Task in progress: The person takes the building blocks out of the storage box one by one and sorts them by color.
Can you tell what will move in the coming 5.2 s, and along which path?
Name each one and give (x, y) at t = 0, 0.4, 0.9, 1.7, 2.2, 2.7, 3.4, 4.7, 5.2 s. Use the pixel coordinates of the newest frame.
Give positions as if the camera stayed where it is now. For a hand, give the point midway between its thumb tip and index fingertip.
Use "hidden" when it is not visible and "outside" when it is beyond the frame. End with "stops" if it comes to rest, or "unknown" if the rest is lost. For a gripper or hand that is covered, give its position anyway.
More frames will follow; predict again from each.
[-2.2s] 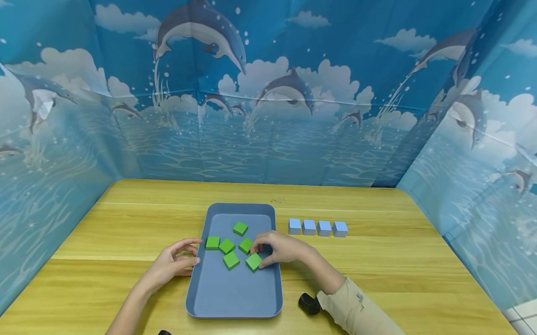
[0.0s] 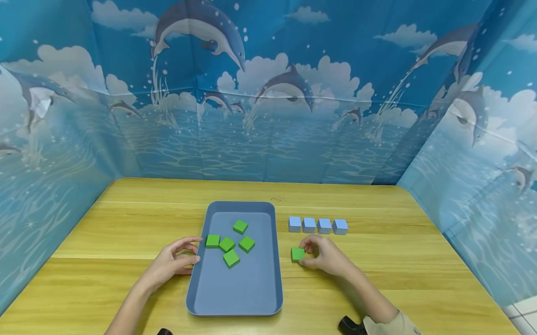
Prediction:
green square block: (247, 244) (247, 244) (247, 244) (247, 244) (247, 244) (247, 244) (246, 243) (249, 246) (267, 242)
right hand: (308, 256) (308, 258) (308, 258) (292, 243) (270, 238) (262, 238) (256, 241) (259, 246) (277, 243)

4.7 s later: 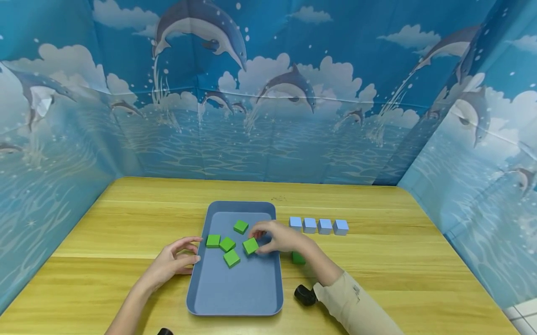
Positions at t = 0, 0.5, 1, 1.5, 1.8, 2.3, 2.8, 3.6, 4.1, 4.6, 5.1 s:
green square block: (250, 247) (268, 242) (288, 246) (304, 250) (313, 253) (316, 256) stops
right hand: (260, 246) (278, 243) (299, 246) (314, 252) (323, 255) (326, 259) (325, 259) (324, 259) (303, 239) (269, 244) (249, 251)

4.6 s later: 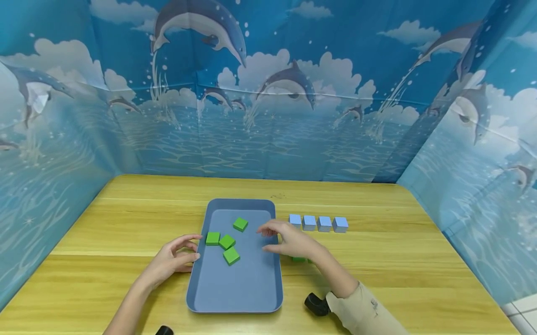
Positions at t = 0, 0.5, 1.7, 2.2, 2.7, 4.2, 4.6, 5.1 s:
green square block: (232, 256) (232, 256) (230, 256) (230, 257) (230, 258) (289, 239) (312, 243) (329, 250)
right hand: (268, 241) (249, 248) (238, 254) (237, 257) (239, 258) (299, 242) (321, 245) (339, 251)

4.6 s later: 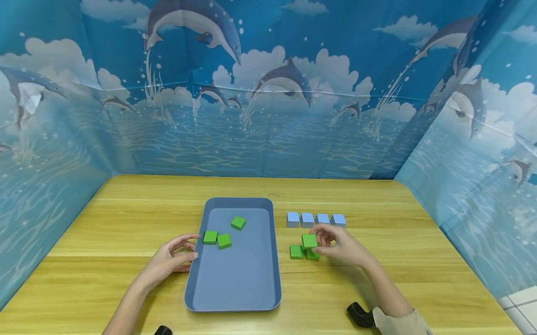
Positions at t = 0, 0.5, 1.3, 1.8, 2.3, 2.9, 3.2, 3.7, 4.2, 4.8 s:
green square block: (310, 241) (327, 247) (329, 253) stops
right hand: (319, 243) (337, 249) (338, 255) (337, 255) (336, 248) (296, 217) (274, 208) (253, 206) (247, 211) (246, 221)

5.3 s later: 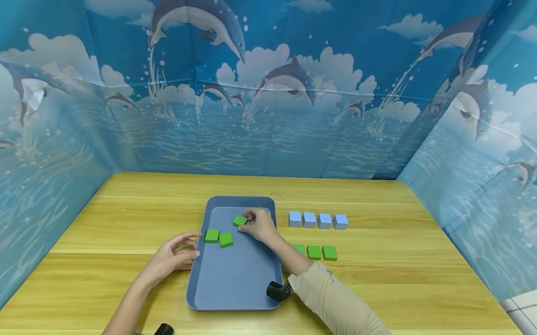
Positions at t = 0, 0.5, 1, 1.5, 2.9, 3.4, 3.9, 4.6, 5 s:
green square block: (240, 221) (240, 221) (235, 216) (240, 214) (310, 234) (334, 244) (346, 250) stops
right hand: (249, 222) (249, 223) (245, 216) (250, 215) (320, 234) (345, 244) (356, 251) stops

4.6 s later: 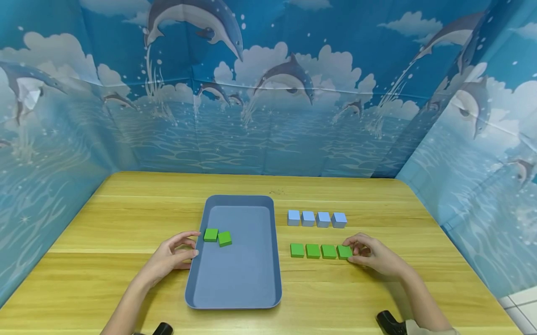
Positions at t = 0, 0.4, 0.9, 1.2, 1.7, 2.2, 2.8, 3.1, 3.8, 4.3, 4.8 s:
right hand: (353, 252) (354, 253) (349, 238) (325, 231) (281, 227) (251, 229) (236, 235) (233, 236) (232, 240) (232, 241) (236, 241)

